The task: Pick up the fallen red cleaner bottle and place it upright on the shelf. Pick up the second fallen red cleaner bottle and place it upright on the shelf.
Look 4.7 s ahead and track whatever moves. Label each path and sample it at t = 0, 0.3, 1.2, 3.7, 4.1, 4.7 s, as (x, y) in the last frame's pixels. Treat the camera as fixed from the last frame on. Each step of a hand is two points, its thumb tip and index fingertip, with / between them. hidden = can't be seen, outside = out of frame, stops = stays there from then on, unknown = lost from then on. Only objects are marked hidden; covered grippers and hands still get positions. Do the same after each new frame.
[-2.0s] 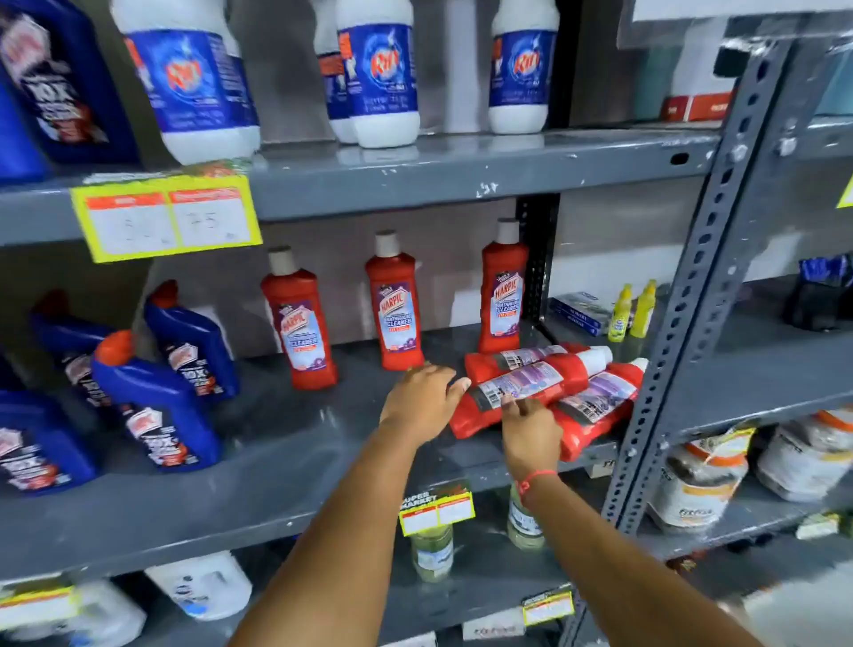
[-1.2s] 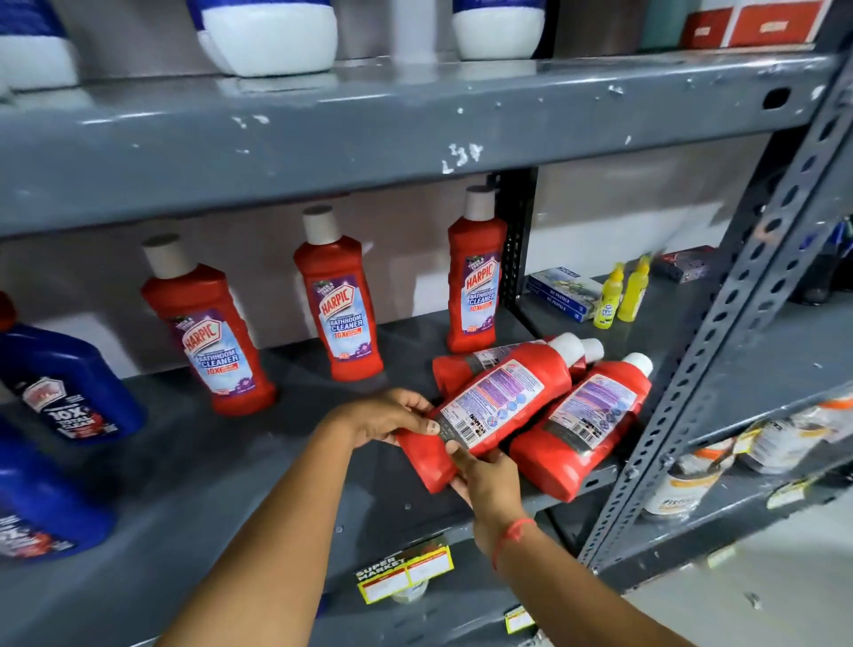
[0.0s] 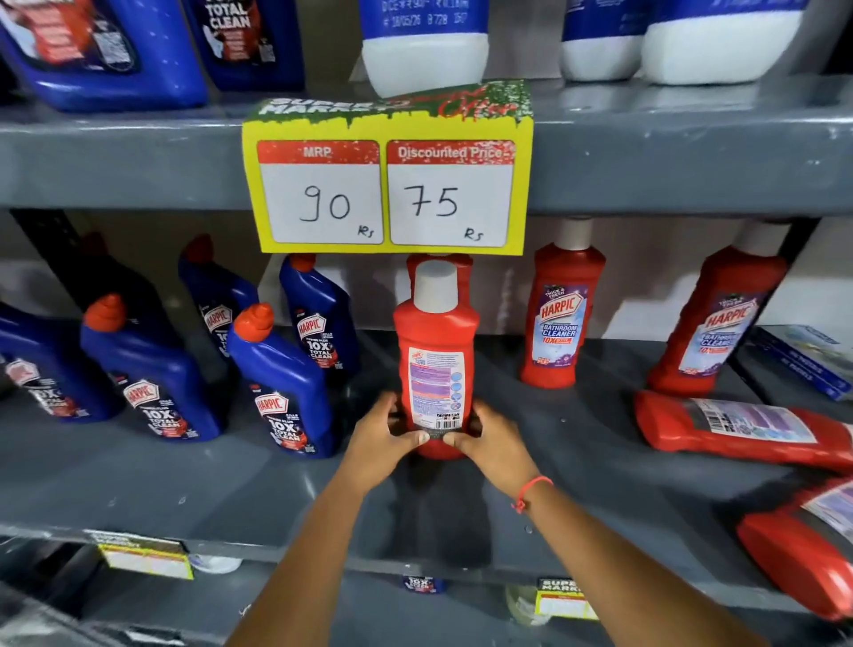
red Harpic cleaner bottle: (436, 367) (438, 369) (433, 379) (422, 378) stops
red Harpic cleaner bottle: (746, 427) (746, 427) (746, 427) (765, 444) (713, 397) (590, 376)
left hand: (428, 433)/(416, 406) (430, 438)/(420, 404) (411, 450)/(418, 432) (679, 444)/(658, 419) (618, 453)/(629, 416) (558, 445)/(546, 411)
right hand: (445, 436)/(445, 401) (447, 440)/(446, 404) (417, 458)/(432, 427) unknown

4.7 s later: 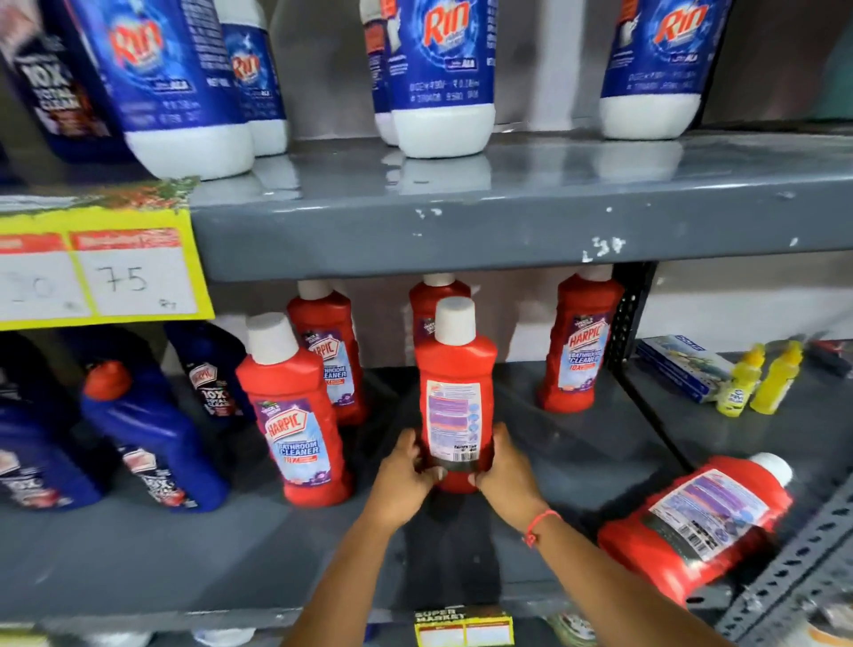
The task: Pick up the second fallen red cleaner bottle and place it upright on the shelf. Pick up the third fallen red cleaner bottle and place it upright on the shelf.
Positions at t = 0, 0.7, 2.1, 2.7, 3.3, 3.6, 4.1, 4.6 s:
red Harpic cleaner bottle: (701, 520) (701, 520) (701, 520) (696, 526) (669, 450) (605, 405) (606, 387) (609, 379)
left hand: (440, 472)/(431, 440) (414, 478)/(432, 464) (435, 490)/(424, 502) (667, 527)/(654, 530) (619, 507)/(623, 488) (597, 474)/(582, 442) (590, 455)/(579, 422) (560, 455)/(586, 456)
right hand: (477, 473)/(480, 445) (428, 503)/(456, 426) (494, 471)/(485, 453) (676, 563)/(681, 586) (628, 532)/(650, 513) (622, 485)/(628, 459) (617, 464)/(620, 438) (580, 464)/(598, 434)

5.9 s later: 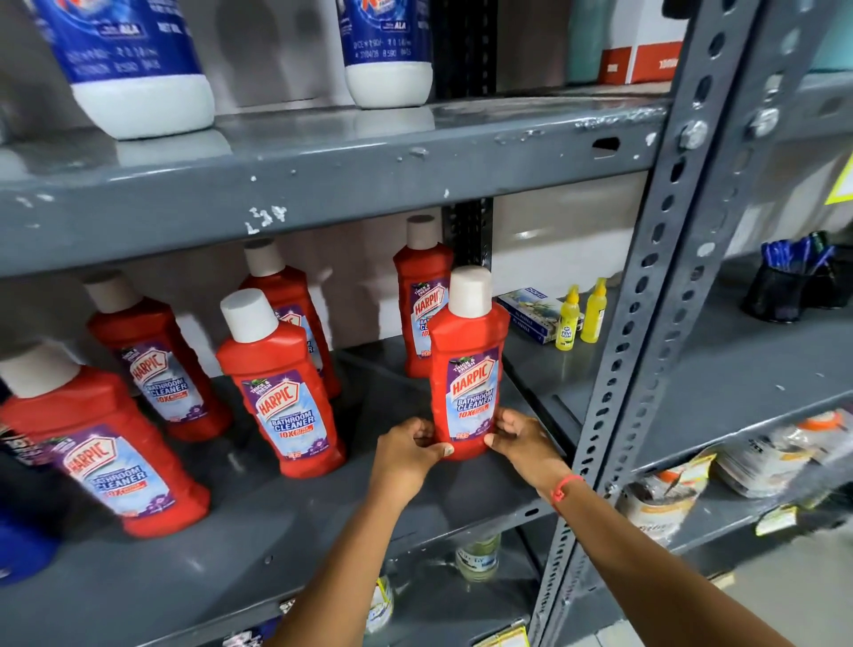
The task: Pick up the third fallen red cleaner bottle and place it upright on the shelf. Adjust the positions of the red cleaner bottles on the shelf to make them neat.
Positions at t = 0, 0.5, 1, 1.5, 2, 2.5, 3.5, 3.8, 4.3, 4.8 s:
red Harpic cleaner bottle: (104, 451) (104, 451) (104, 451) (104, 451) (104, 451) (111, 440) (98, 476) (85, 477) (104, 470) (96, 472)
red Harpic cleaner bottle: (281, 392) (281, 392) (286, 391) (290, 413) (286, 420) stops
left hand: (452, 449)/(444, 439) (399, 448)/(394, 436) (292, 470)/(286, 448) (294, 495)/(293, 473) (215, 539)/(206, 509) (139, 522)/(136, 497) (132, 554)/(128, 531) (123, 557)/(118, 533) (139, 546)/(132, 526) (265, 520)/(260, 490)
right hand: (485, 441)/(478, 411) (457, 486)/(464, 492) (315, 462)/(323, 436) (317, 491)/(325, 466) (303, 532)/(276, 527) (161, 512)/(184, 486) (163, 543)/(183, 506) (153, 544)/(175, 504) (176, 538)/(187, 502) (337, 487)/(360, 456)

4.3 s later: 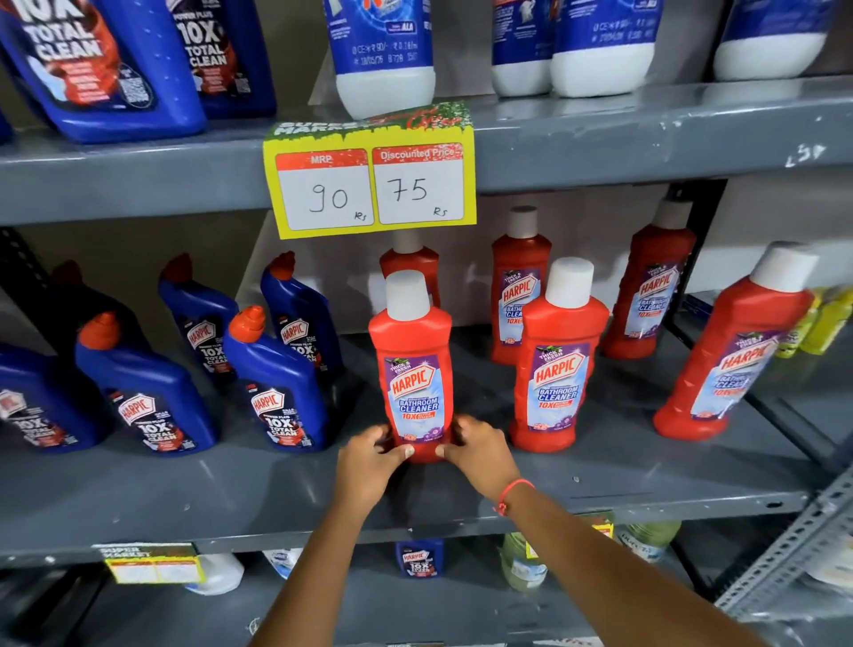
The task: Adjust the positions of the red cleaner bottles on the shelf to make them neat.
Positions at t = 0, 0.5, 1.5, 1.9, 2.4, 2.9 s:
left hand: (409, 446)/(397, 430) (515, 449)/(502, 423) (532, 430)/(518, 414) (590, 435)/(584, 452) (676, 423)/(667, 412) (684, 421)/(673, 410)
right hand: (436, 447)/(437, 421) (573, 436)/(591, 414) (563, 434)/(560, 414) (697, 439)/(690, 438) (720, 421)/(704, 402) (723, 420)/(708, 398)

